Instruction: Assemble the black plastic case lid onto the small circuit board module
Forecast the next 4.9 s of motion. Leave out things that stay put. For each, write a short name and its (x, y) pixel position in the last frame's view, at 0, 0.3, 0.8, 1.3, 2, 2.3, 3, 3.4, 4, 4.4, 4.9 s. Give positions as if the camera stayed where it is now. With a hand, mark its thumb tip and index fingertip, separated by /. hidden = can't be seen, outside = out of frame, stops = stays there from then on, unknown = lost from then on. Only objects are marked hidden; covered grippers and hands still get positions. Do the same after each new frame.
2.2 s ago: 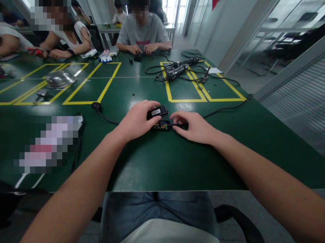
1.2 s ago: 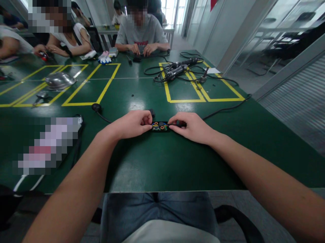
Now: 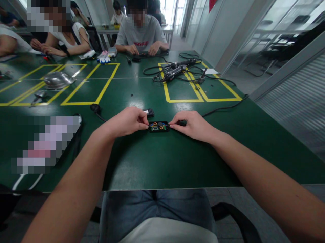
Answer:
black plastic case lid with white label: (147, 112) (147, 112) (145, 113) (151, 113) (159, 124) (159, 124) (159, 124) (159, 124) (160, 124) (153, 114) (152, 115)
left hand: (145, 128)/(145, 129) (145, 126)/(146, 129) (147, 116)/(148, 118) (150, 118)/(152, 108) (158, 130)/(163, 122) (159, 130)/(163, 122) (159, 130)/(163, 123) (160, 130)/(164, 123) (160, 130)/(163, 123) (152, 118)/(151, 115) (151, 124)/(149, 124)

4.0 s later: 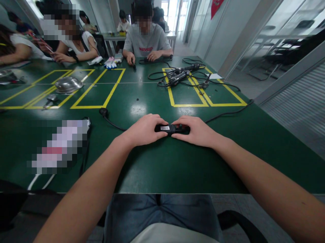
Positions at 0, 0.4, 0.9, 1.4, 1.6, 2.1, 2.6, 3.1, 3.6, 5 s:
black plastic case lid with white label: (165, 128) (159, 118) (158, 119) (158, 119) (158, 119) (158, 119) (155, 118) (166, 128) (165, 128) (160, 121)
left hand: (165, 134)/(168, 127) (157, 122)/(156, 119) (156, 128)/(154, 128) (156, 130)/(155, 132) (153, 130)/(155, 131) (151, 129)/(153, 132) (154, 122)/(157, 112) (164, 134)/(169, 125) (164, 133)/(170, 125) (158, 134)/(156, 135)
right hand: (171, 136)/(170, 129) (172, 133)/(171, 129) (173, 131)/(173, 132) (174, 131)/(173, 131) (177, 130)/(175, 131) (177, 131)/(176, 133) (177, 130)/(175, 130) (175, 136)/(168, 123) (172, 135)/(169, 127) (175, 134)/(176, 134)

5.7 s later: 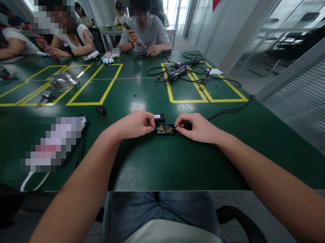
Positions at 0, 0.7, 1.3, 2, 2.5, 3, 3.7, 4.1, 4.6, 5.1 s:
black plastic case lid with white label: (158, 117) (158, 116) (164, 126) stops
left hand: (151, 130)/(153, 131) (155, 120)/(159, 111) (162, 132)/(166, 124) stops
right hand: (176, 129)/(176, 131) (176, 130)/(173, 125) (172, 133)/(169, 126) stops

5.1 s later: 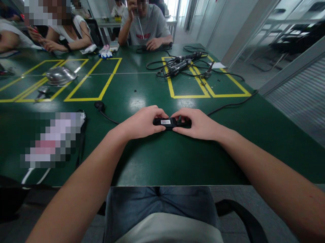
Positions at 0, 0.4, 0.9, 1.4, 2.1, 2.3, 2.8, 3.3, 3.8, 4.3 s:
black plastic case lid with white label: (166, 122) (166, 122) (166, 122) (166, 122) (166, 121) (166, 120) (169, 119) (157, 113) (159, 113) (159, 113)
left hand: (163, 128)/(167, 121) (163, 128)/(167, 121) (163, 128)/(167, 121) (163, 128)/(166, 121) (163, 126)/(167, 120) (164, 124)/(168, 119) (166, 117)/(168, 119) (155, 116)/(155, 112) (154, 127)/(154, 127) (153, 125)/(156, 125)
right hand: (173, 130)/(170, 122) (173, 130)/(170, 122) (173, 130)/(170, 122) (173, 130)/(170, 122) (172, 131)/(169, 121) (172, 131)/(169, 121) (172, 132)/(168, 119) (173, 130)/(170, 114) (174, 126)/(174, 126) (175, 125)/(176, 125)

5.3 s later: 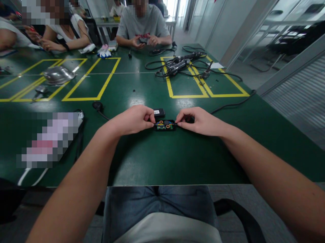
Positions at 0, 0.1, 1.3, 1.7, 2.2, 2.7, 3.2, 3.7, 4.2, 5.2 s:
black plastic case lid with white label: (157, 113) (157, 113) (155, 113) (155, 112) (159, 112) (163, 113) (162, 113) (162, 115) (164, 121) (165, 123)
left hand: (150, 126)/(151, 127) (150, 125)/(152, 127) (149, 114)/(152, 110) (151, 117)/(153, 110) (154, 117)/(157, 109) (158, 117)/(162, 110) (157, 118)/(162, 112) (158, 120)/(161, 114) (160, 126)/(165, 118) (161, 130)/(165, 121)
right hand: (176, 125)/(176, 126) (176, 125)/(176, 126) (176, 126)/(177, 126) (175, 125)/(176, 125) (175, 121)/(173, 117) (176, 120)/(166, 108) (175, 119)/(166, 111) (179, 121)/(167, 114) (181, 117)/(171, 115) (171, 121)/(168, 123)

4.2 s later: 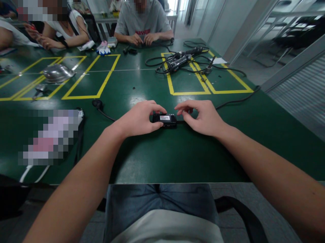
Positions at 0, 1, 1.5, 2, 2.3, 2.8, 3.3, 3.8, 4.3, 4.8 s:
right hand: (182, 115)/(172, 113) (172, 119)/(169, 120) (173, 119)/(171, 121) (173, 119)/(170, 120) (173, 121)/(170, 120) (171, 128)/(170, 121) stops

